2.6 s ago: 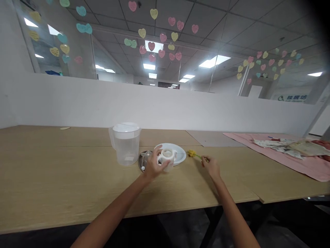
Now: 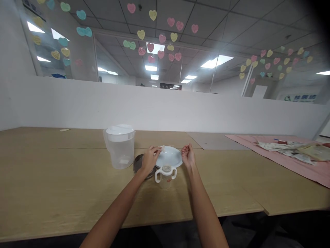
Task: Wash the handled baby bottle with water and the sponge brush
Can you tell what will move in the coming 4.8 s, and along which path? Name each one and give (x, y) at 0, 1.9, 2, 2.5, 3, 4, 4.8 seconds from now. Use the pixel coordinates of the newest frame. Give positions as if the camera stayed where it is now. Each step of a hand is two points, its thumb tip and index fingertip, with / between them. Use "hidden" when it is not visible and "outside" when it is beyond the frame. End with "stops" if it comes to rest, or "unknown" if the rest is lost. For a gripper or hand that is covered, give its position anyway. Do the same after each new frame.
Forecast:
bottle straw with weighted ball: (159, 149) (171, 147) (171, 147) (170, 145) (164, 140) (165, 148) (165, 153)
left hand: (160, 150)/(162, 149) (170, 149)/(174, 149) (169, 148)/(173, 149) (167, 146)/(171, 147) (165, 140)/(166, 140) (165, 143)/(167, 143) (164, 145)/(166, 143)
right hand: (190, 142)/(186, 148) (186, 142)/(180, 141) (185, 142)/(180, 141) (181, 143)/(177, 142) (195, 149)/(187, 151) (193, 152)/(187, 153) (192, 153)/(187, 154)

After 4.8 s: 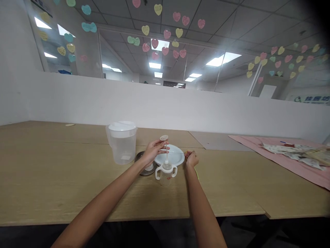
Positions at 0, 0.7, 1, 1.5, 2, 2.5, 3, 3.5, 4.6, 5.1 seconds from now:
bottle straw with weighted ball: (166, 150) (162, 168) (160, 172) stops
white collar with nipple: (149, 167) (150, 166) (150, 166) (151, 166) (148, 156) (147, 157) (149, 157) (149, 151) (165, 163) (168, 162)
left hand: (166, 142)/(168, 141) (159, 159)/(161, 159) (150, 165)/(152, 164) (151, 161)/(151, 160) (147, 153)/(146, 155) (145, 151)/(144, 155) (147, 153)/(146, 155) (147, 153)/(149, 149) (167, 158)/(164, 160) (172, 168)/(170, 159)

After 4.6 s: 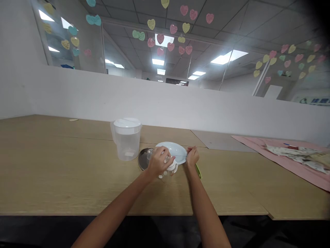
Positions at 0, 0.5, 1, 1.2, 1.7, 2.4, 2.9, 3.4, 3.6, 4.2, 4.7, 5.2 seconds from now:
clear bottle cap: hidden (150, 157) (150, 157) (150, 157) (150, 157) (150, 157) (150, 157) (150, 157) (150, 157) (149, 153) (149, 150) (172, 157)
left hand: (172, 156)/(169, 157) (176, 166)/(174, 157) (173, 165)/(171, 153) (170, 163)/(170, 156) (171, 164)/(170, 158) (173, 165)/(170, 157) (172, 164)/(168, 153) (174, 165)/(169, 153) (174, 165)/(168, 154) (162, 157)/(163, 148) (150, 151)/(150, 146) (174, 161)/(175, 152)
right hand: (196, 147)/(188, 149) (197, 147)/(189, 149) (180, 158)/(174, 158) (178, 160)/(172, 160) (180, 158)/(176, 163) (179, 159)/(174, 160) (178, 158)/(174, 161) (178, 158)/(175, 164) (179, 159)/(176, 166) (178, 160)/(175, 166) (180, 157)/(175, 157) (179, 160)/(178, 152)

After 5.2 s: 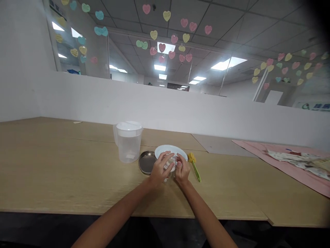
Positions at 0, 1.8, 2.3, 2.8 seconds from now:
clear baby bottle with white handles: (168, 173) (176, 174) stops
clear bottle cap: (171, 160) (187, 160) hidden hidden

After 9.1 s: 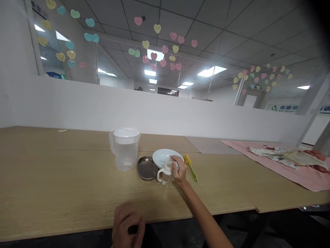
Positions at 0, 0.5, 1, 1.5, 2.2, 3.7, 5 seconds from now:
bottle straw with weighted ball: (164, 179) hidden hidden hidden hidden (168, 154) (169, 154)
white collar with nipple: (168, 167) (168, 167) (168, 167) (168, 167) (168, 166) (186, 144) (176, 154)
clear bottle cap: (169, 163) (170, 164) (178, 157) (173, 161) hidden (175, 161) hidden
left hand: (138, 216)/(140, 220) (171, 177)/(168, 161) (169, 176)/(168, 161) (167, 175)/(167, 163) (170, 178)/(167, 165) (170, 147)/(170, 144) (171, 149)/(170, 148)
right hand: (174, 163)/(170, 158) (169, 168)/(170, 158) (178, 159)/(179, 153) (172, 162)/(167, 159) (172, 166)/(167, 160) (184, 146)/(185, 141) (172, 154)/(174, 151)

